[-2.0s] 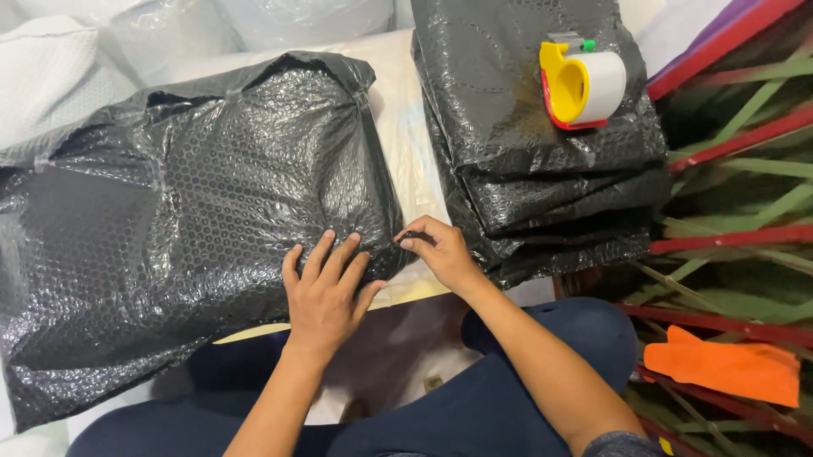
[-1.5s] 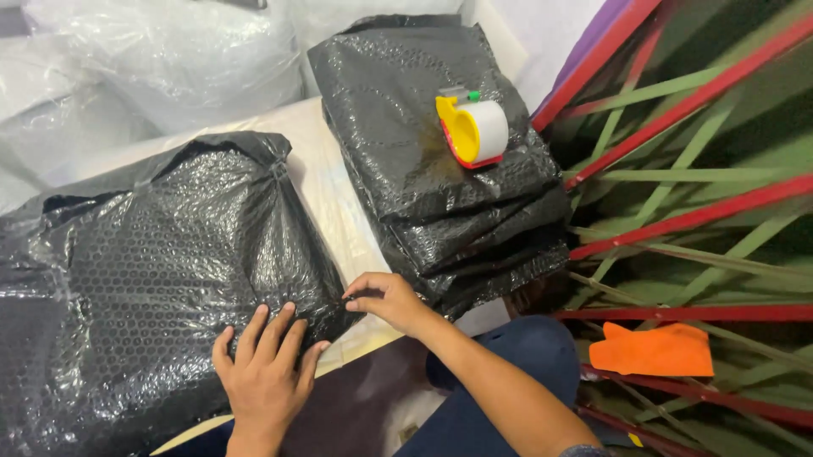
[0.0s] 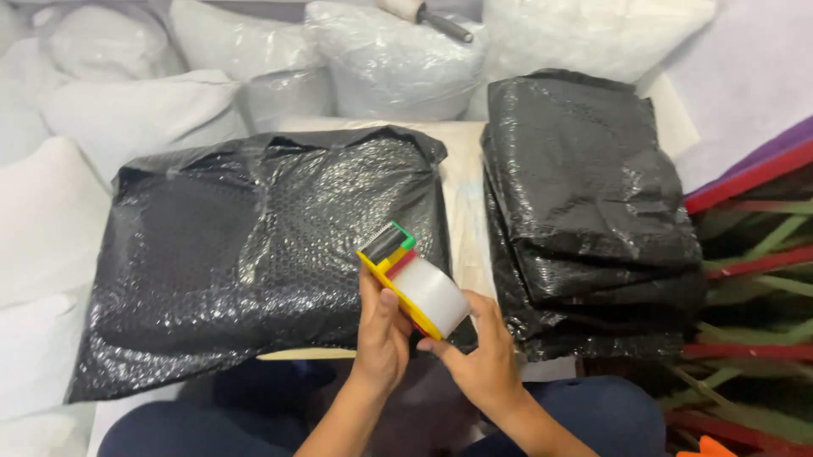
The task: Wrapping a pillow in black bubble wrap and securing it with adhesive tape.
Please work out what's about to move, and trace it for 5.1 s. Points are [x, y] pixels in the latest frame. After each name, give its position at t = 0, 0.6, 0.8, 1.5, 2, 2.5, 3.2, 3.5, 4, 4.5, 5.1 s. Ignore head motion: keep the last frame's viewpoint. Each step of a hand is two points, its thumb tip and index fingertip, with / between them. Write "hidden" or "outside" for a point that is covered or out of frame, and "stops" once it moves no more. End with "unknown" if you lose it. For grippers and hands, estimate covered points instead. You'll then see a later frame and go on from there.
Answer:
yellow and red tape dispenser: [414, 284] [362, 394] [359, 397] [335, 407] [335, 416] [338, 416] [334, 412] [329, 412] [332, 411] [321, 410] [324, 410]
left hand: [388, 292]/[381, 249] [364, 390]/[369, 341] [363, 392]/[366, 347] [343, 379]/[349, 350] [345, 393]/[352, 361] [354, 386]/[359, 374] [347, 382]/[354, 370] [343, 389]/[351, 372] [351, 390]/[355, 374] [337, 386]/[343, 373] [341, 397]/[345, 375]
right hand: [422, 346]/[457, 295] [378, 362]/[378, 341] [375, 365]/[375, 347] [360, 363]/[369, 362] [368, 363]/[376, 367] [364, 365]/[372, 369] [365, 359]/[371, 365] [361, 361]/[368, 366] [366, 358]/[371, 365] [375, 340]/[364, 356] [353, 368]/[356, 370]

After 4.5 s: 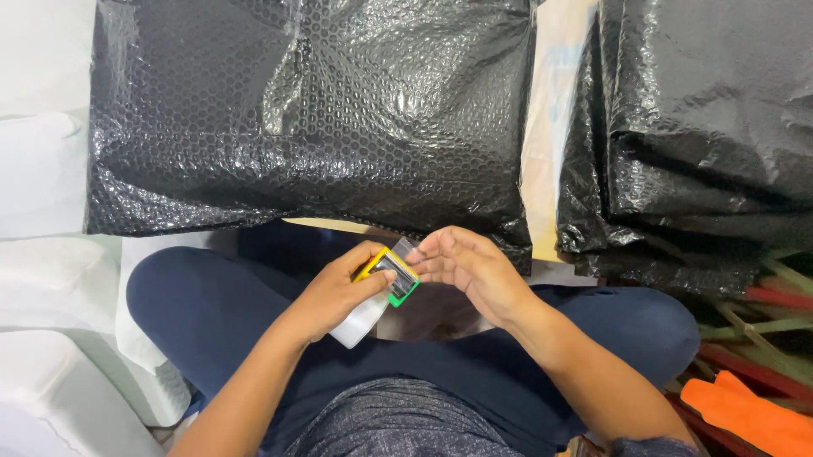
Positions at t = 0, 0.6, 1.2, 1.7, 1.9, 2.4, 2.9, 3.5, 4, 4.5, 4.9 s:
yellow and red tape dispenser: [375, 297] [377, 298] [370, 301] [443, 223] [499, 207] [798, 88] outside [802, 111] stops
strip of clear tape: [405, 249] [413, 254] [420, 273] [606, 217] [691, 191] outside [746, 172] [494, 246] [439, 269] [434, 301] [438, 308]
left hand: [391, 275]/[394, 262] [394, 287]/[397, 265] [385, 286]/[404, 262] [423, 194]/[435, 172] [491, 180]/[508, 165] [437, 257]/[438, 208] [352, 280]/[345, 250] [490, 248]/[497, 242] [446, 259]/[433, 192] [436, 304]/[444, 210] [438, 306]/[447, 219]
right hand: [444, 235]/[425, 250] [412, 260]/[413, 263] [419, 264]/[419, 266] [522, 252]/[519, 246] [607, 218]/[598, 213] outside outside [495, 247]/[506, 249] [496, 244]/[459, 251] [448, 291]/[437, 288] [457, 302]/[435, 293]

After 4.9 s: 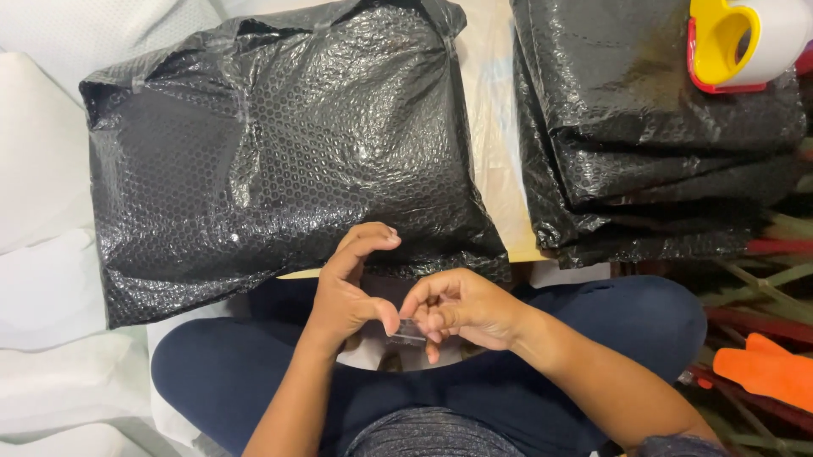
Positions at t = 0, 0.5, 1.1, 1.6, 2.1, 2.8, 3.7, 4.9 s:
strip of clear tape: [408, 333] [418, 297] [508, 264] [496, 238] [486, 224] [473, 206] [463, 215] [463, 200]
left hand: [401, 332]/[401, 246] [414, 315]/[421, 299] [452, 234]/[470, 209] [470, 258]/[467, 242] [477, 230]/[457, 231] [480, 228]/[464, 216] [471, 250]/[482, 207] [462, 227]/[463, 203]
right hand: [425, 323]/[409, 316] [434, 297]/[433, 296] [516, 271]/[527, 268] [501, 238]/[516, 230] [482, 225]/[513, 206] [476, 223]/[508, 204] [466, 219]/[495, 188] [469, 205]/[473, 202]

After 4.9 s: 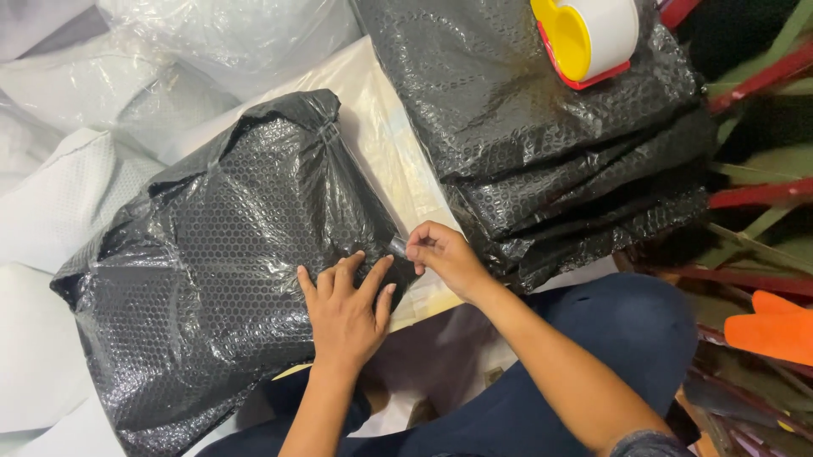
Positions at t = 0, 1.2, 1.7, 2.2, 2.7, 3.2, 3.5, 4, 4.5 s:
left hand: [393, 282]/[389, 257] [393, 268]/[374, 253] [386, 261]/[372, 256] [384, 263]/[373, 258] [384, 262]/[373, 256] [383, 263]/[374, 255] [383, 263]/[373, 256] [386, 267]/[370, 247] [388, 274]/[390, 253]
right hand: [405, 250]/[409, 245] [401, 257]/[415, 237] [413, 242]/[420, 233] [404, 253]/[409, 249] [397, 252]/[403, 248] [395, 250]/[400, 248] [402, 246]/[408, 246] [393, 251]/[401, 248] [395, 253]/[400, 250]

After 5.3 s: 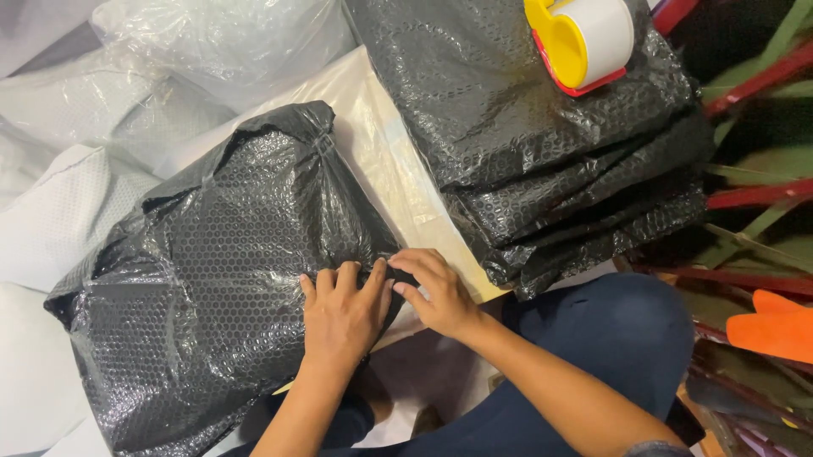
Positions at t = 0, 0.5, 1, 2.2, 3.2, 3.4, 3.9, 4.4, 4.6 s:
pillow wrapped in black bubble wrap: [226, 277] [218, 283] [198, 291] [221, 302] [196, 308] [226, 305] stops
yellow and red tape dispenser: [581, 41] [581, 41] [581, 41] [581, 41] [581, 41] [581, 41] [535, 44] [323, 389] [316, 448]
left hand: [384, 278]/[379, 260] [380, 273]/[374, 252] [300, 294]/[303, 270] [302, 385]/[264, 348] [308, 375]/[262, 337] [307, 369]/[267, 339] [332, 369]/[312, 345] [264, 419]/[273, 369] outside/[273, 411]
right hand: [394, 282]/[388, 265] [388, 292]/[384, 258] [378, 303]/[371, 239] [402, 289]/[378, 229] [386, 299]/[368, 236] [540, 110]/[608, 46] [529, 115]/[573, 90] outside/[330, 426] [320, 450]/[297, 415]

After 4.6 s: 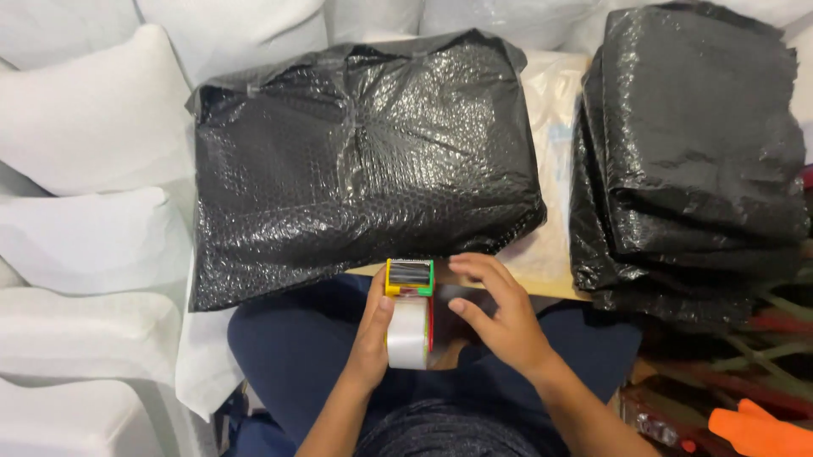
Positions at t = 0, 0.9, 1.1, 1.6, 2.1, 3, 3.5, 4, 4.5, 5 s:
yellow and red tape dispenser: [409, 314] [399, 337] [402, 339] [402, 341] [402, 341] [398, 338] stops
left hand: [385, 300]/[398, 262] [388, 309]/[397, 286] [388, 309]/[395, 289] [390, 314]/[402, 297] [394, 314]/[407, 298] [393, 315]/[412, 300] [411, 323]/[413, 306] [404, 326]/[409, 308] [404, 324]/[409, 303] [411, 325]/[415, 305]
right hand: [454, 306]/[451, 269] [407, 311]/[416, 308] [409, 309]/[419, 308] [417, 304]/[424, 307] [422, 301]/[430, 306] [428, 289]/[436, 302] [424, 297]/[429, 299] [430, 294]/[419, 305] [421, 301]/[424, 301] [425, 305]/[427, 306]

